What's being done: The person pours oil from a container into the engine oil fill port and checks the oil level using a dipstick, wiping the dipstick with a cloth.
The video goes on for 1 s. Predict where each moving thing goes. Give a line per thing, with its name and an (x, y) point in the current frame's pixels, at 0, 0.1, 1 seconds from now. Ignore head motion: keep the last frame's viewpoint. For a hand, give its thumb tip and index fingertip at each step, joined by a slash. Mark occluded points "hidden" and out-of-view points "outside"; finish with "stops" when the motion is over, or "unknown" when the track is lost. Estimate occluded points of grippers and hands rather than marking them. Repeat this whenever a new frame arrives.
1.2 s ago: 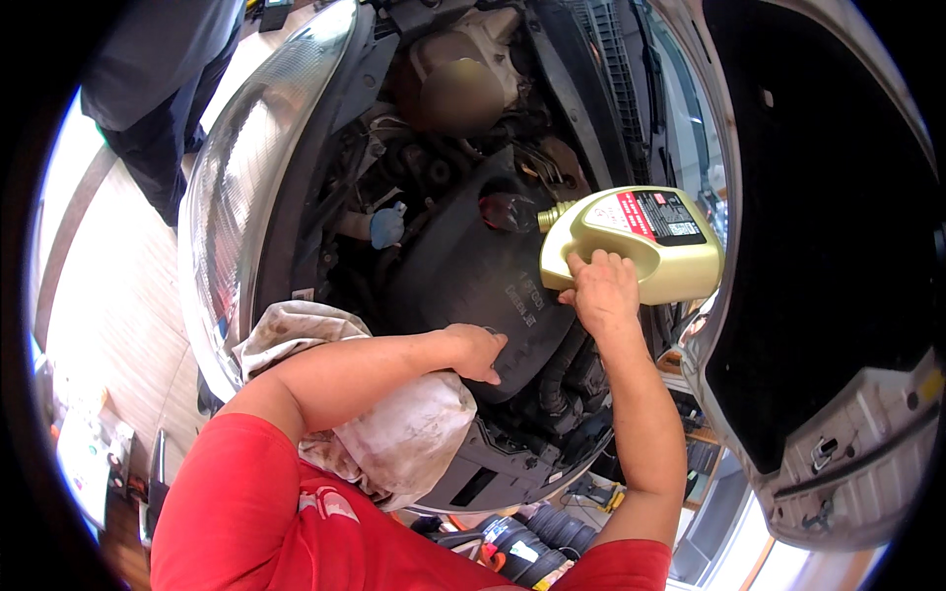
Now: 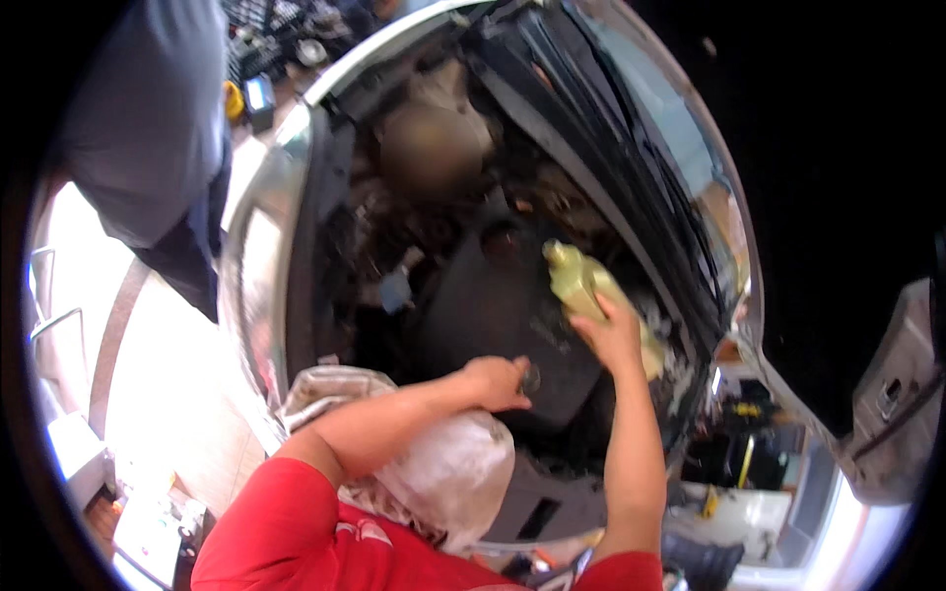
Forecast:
gold plastic oil bottle: (597, 300) (590, 303) (577, 518)
small round oil bottle cap: (529, 378) (526, 379) (569, 438)
left hand: (525, 402)/(520, 364) (528, 397)/(519, 360) (578, 459)/(578, 423)
right hand: (572, 320)/(593, 291) (579, 320)/(598, 294) (582, 553)/(612, 532)

